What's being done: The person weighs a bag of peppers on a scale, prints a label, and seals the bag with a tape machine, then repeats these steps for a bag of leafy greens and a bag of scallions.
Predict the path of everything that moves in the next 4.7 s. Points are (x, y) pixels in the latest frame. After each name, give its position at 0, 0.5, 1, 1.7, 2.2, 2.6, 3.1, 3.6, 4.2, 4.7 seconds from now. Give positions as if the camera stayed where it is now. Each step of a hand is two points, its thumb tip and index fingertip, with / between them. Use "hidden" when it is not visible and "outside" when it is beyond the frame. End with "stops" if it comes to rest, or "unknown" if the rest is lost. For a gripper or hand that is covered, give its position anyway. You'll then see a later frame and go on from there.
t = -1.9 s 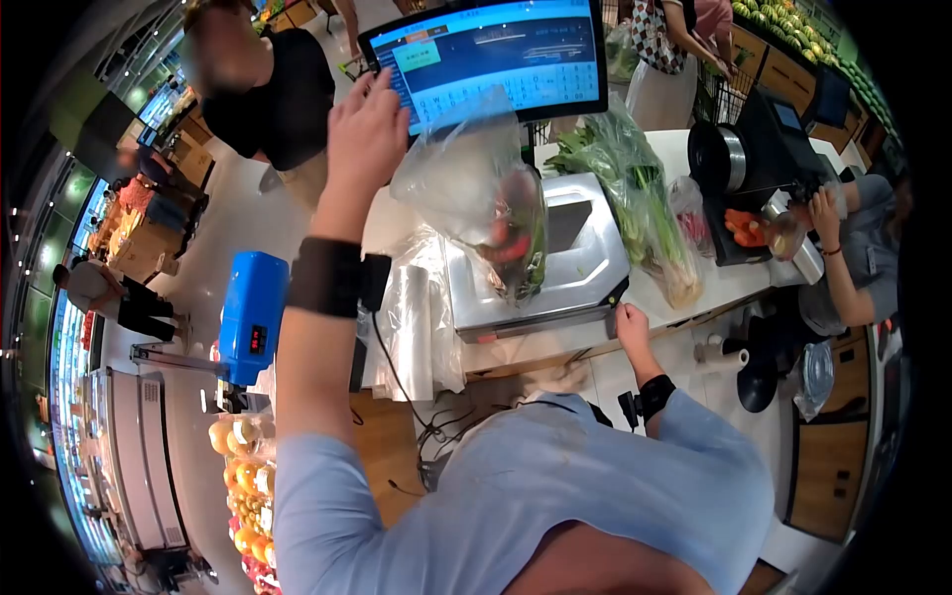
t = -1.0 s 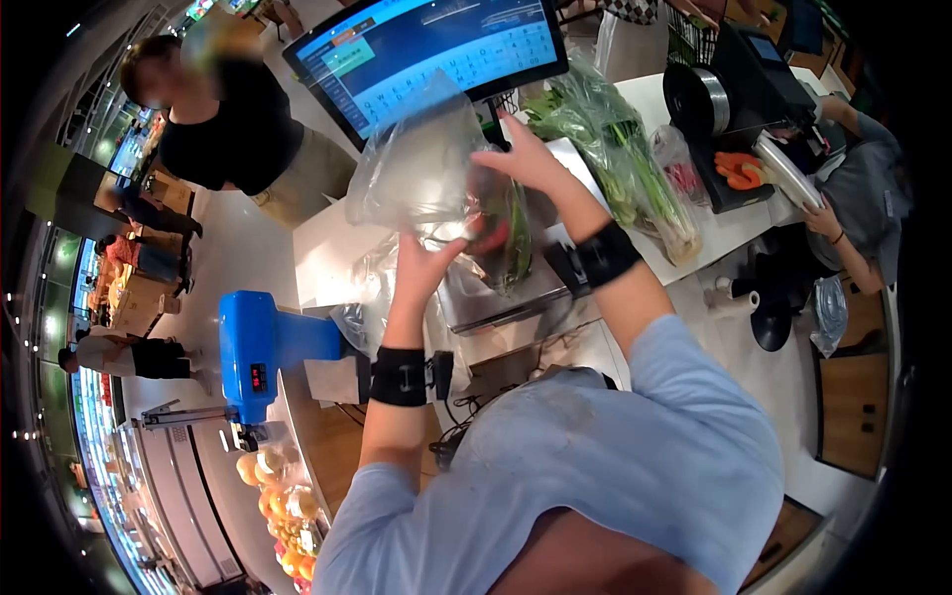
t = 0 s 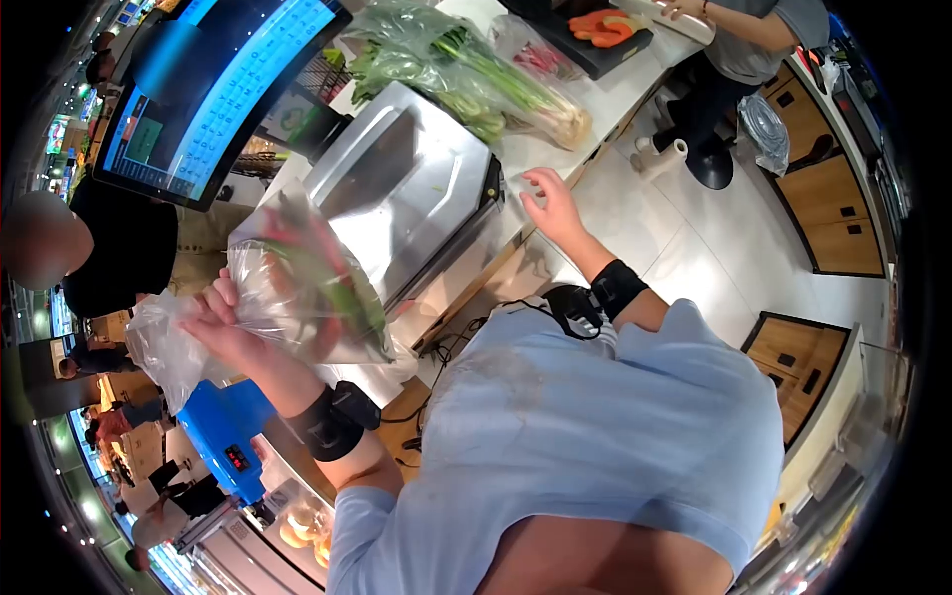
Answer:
clear bag of green and red peppers: (305, 283) (305, 303) (295, 295) (290, 351) (357, 464) (363, 494) (307, 503) (297, 513) (297, 506) (325, 504)
white printed price label: hidden (501, 189) (322, 265) (330, 328) hidden hidden hidden hidden hidden hidden
left hand: (178, 310)/(211, 302) (181, 352)/(214, 330) (174, 312)/(219, 345) (156, 417)/(193, 425) (287, 429)/(260, 412) (345, 526)/(276, 504) (268, 536)/(271, 540) (250, 519)/(251, 526) (247, 517)/(253, 526) (260, 528)/(238, 524)
right hand: (524, 189)/(524, 177) (506, 182)/(506, 181) (327, 268)/(318, 230) (288, 260)/(290, 161) (315, 449)/(277, 451) (317, 501)/(312, 513) (286, 520)/(285, 515) (274, 506)/(275, 499) (274, 503)/(271, 497) (289, 499)/(289, 497)

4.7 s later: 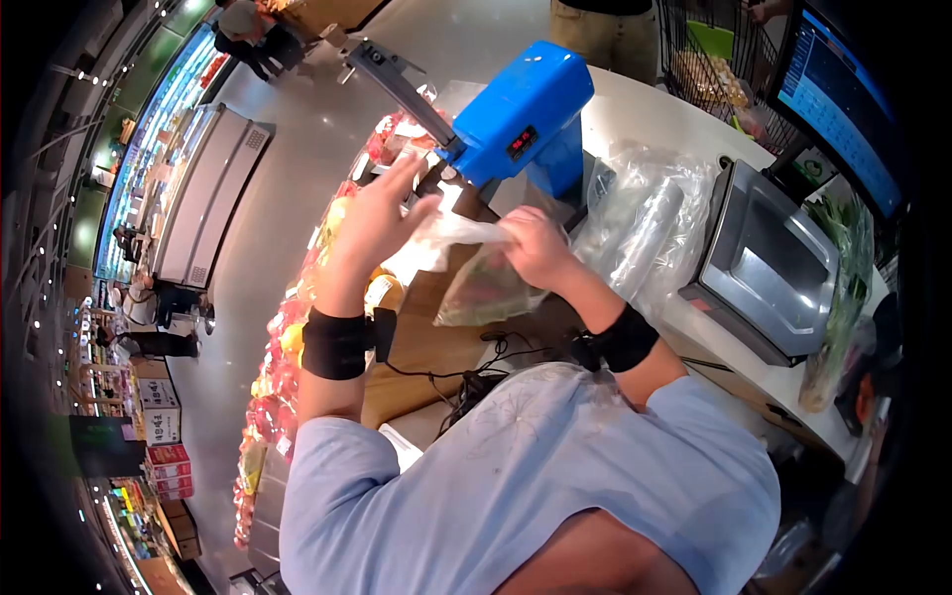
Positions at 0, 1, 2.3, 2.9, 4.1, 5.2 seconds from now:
clear bag of green and red peppers: (491, 280) (663, 215) (670, 338) (545, 323) (569, 369) (567, 434)
left hand: (435, 199)/(416, 158) (470, 181)/(445, 142) (435, 154)/(442, 145) (400, 160)/(402, 150) (510, 404)/(531, 407) (603, 404)/(586, 392)
right hand: (500, 235)/(499, 233) (716, 207)/(714, 202) (733, 300)/(719, 293) (571, 280)/(563, 281) (574, 355)/(569, 348) (601, 403)/(599, 394)

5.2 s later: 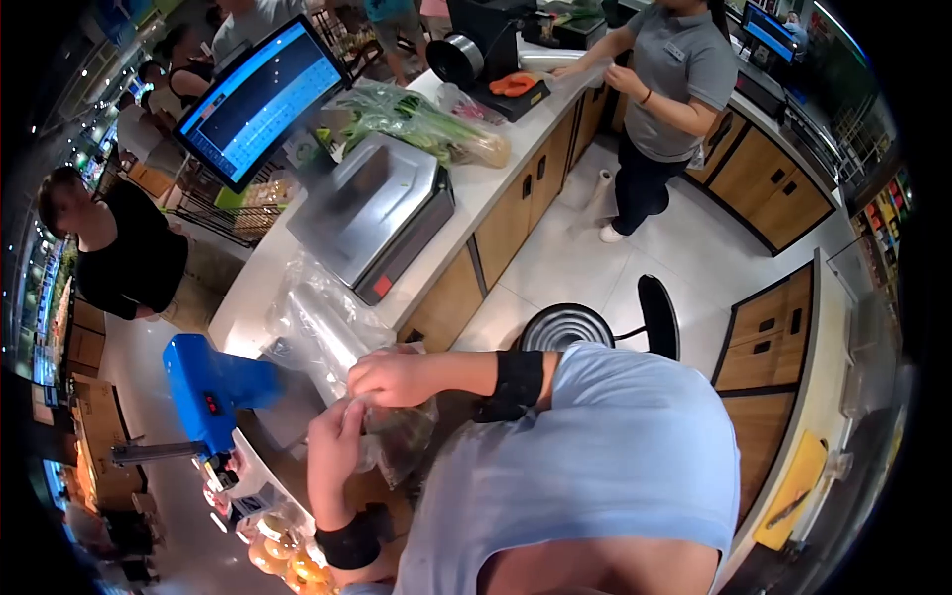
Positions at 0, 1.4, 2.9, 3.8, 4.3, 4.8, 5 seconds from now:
clear bag of green and red peppers: (399, 431) (578, 48) (585, 19) (277, 218) (233, 286) (216, 241) (216, 241)
long clear bag of scallions: (434, 126) (434, 126) (434, 126) (434, 126) (434, 126) (434, 126) (419, 112)
left hand: (359, 400)/(358, 412) (582, 8)/(564, 11) outside (226, 181)/(233, 200) (175, 272)/(176, 272) (185, 257)/(190, 271) (338, 177)/(333, 180)
right hand: (370, 400)/(367, 401) (580, 20)/(581, 20) (583, 17)/(581, 10) (478, 137)/(478, 144) (421, 191)/(424, 197) (453, 130)/(461, 104) (454, 136)/(455, 110)

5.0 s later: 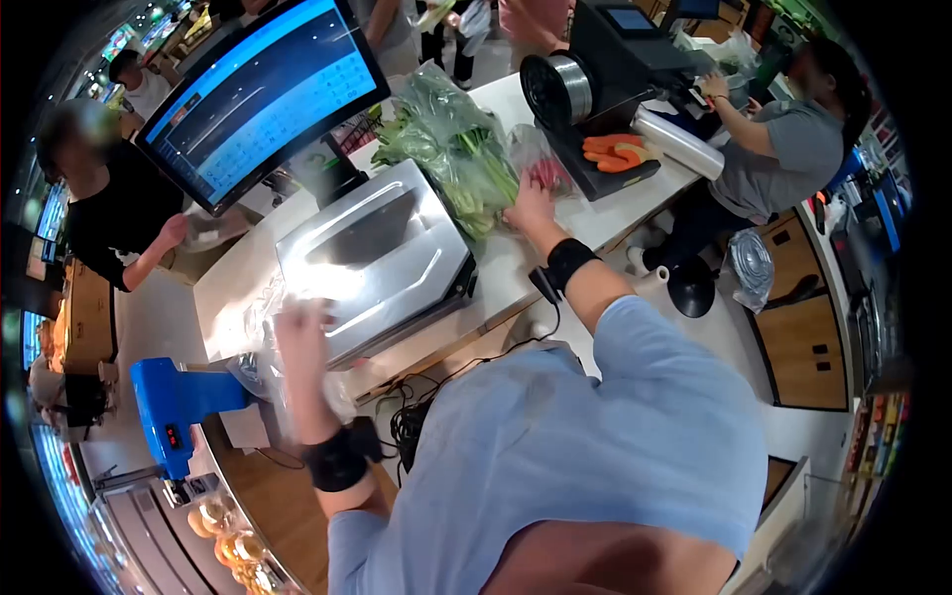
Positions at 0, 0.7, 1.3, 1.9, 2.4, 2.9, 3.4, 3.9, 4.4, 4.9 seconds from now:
long clear bag of scallions: (479, 152) (512, 154) (474, 147) (588, 122) (580, 131) (534, 156) (533, 143) (533, 152) stops
clear bag of small red chilies: (544, 170) (544, 170) (544, 170) (533, 181) (521, 184) (395, 229) (391, 240) (391, 240) (391, 240) (397, 267)
left hand: (311, 294)/(309, 285) (543, 257)/(511, 239) (526, 271)/(500, 250) (529, 153)/(522, 152) (458, 69)/(472, 80) (280, 213)/(291, 223) (235, 278)/(214, 274) (205, 171)/(192, 172) (262, 280)/(229, 252) (362, 227)/(354, 204)
right hand: (509, 205)/(526, 169) (517, 221)/(507, 222) (498, 238)/(490, 230) (625, 207)/(615, 193) (613, 195)/(603, 174) (549, 203)/(555, 188) (537, 200)/(556, 167) (419, 233)/(417, 181) (371, 228)/(362, 170) (354, 237)/(340, 227)

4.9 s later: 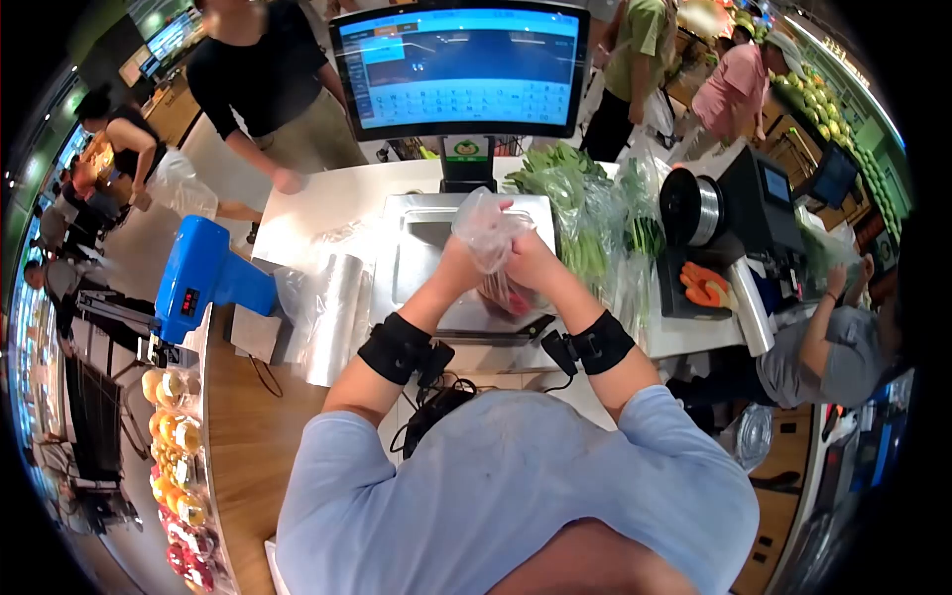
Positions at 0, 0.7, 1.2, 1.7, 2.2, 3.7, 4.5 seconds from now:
clear bag of small red chilies: (501, 286) (488, 299) (468, 294) (498, 282) (561, 300) (752, 372) (747, 300)
white printed price label: hidden hidden hidden (546, 334) (614, 303) hidden hidden
left hand: (507, 239)/(512, 217) (446, 200)/(459, 216) (380, 186)/(403, 233) (379, 176)/(428, 224) (446, 189)/(475, 244) (787, 313)/(791, 307) (801, 281)/(788, 274)
right hand: (490, 242)/(481, 225) (595, 277)/(596, 265) (557, 336)/(562, 324) (552, 333)/(553, 332) (625, 301)/(626, 284) (785, 343)/(782, 338) (769, 288)/(773, 284)

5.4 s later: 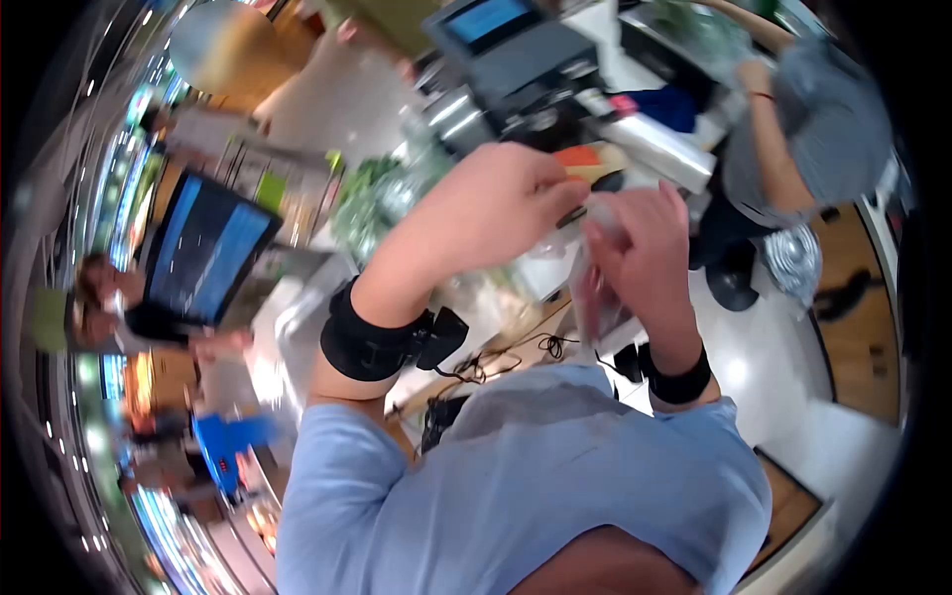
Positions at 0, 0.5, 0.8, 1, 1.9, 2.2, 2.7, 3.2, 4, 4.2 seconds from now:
clear bag of small red chilies: (598, 290) (282, 344) (245, 352) (250, 366) (229, 328) hidden hidden hidden hidden hidden
bag of light green leafy vegetables: (372, 216) (372, 216) (372, 216) (372, 216) (372, 216) (389, 241) (392, 223) (419, 228) (333, 300) (317, 330)
bag of dark green leafy vegetables: (395, 216) (395, 216) (395, 216) (395, 216) (346, 222) (341, 233) (276, 260) stops
left hand: (577, 188)/(546, 205) (217, 344)/(231, 359) (199, 346)/(210, 352) (203, 355)/(213, 357) (235, 358)/(242, 365) (340, 283)/(334, 275) (389, 271)/(378, 250) (390, 271)/(383, 264) (291, 331)/(290, 307) (283, 335)/(290, 320)
right hand: (588, 231)/(597, 199) (409, 262)/(422, 270) (388, 245)/(404, 237) (365, 230)/(383, 212) (402, 223)/(424, 186) (415, 223)/(440, 184) (371, 242)/(382, 235) (418, 225)/(413, 221) (322, 324)/(339, 318) (297, 342)/(313, 341)

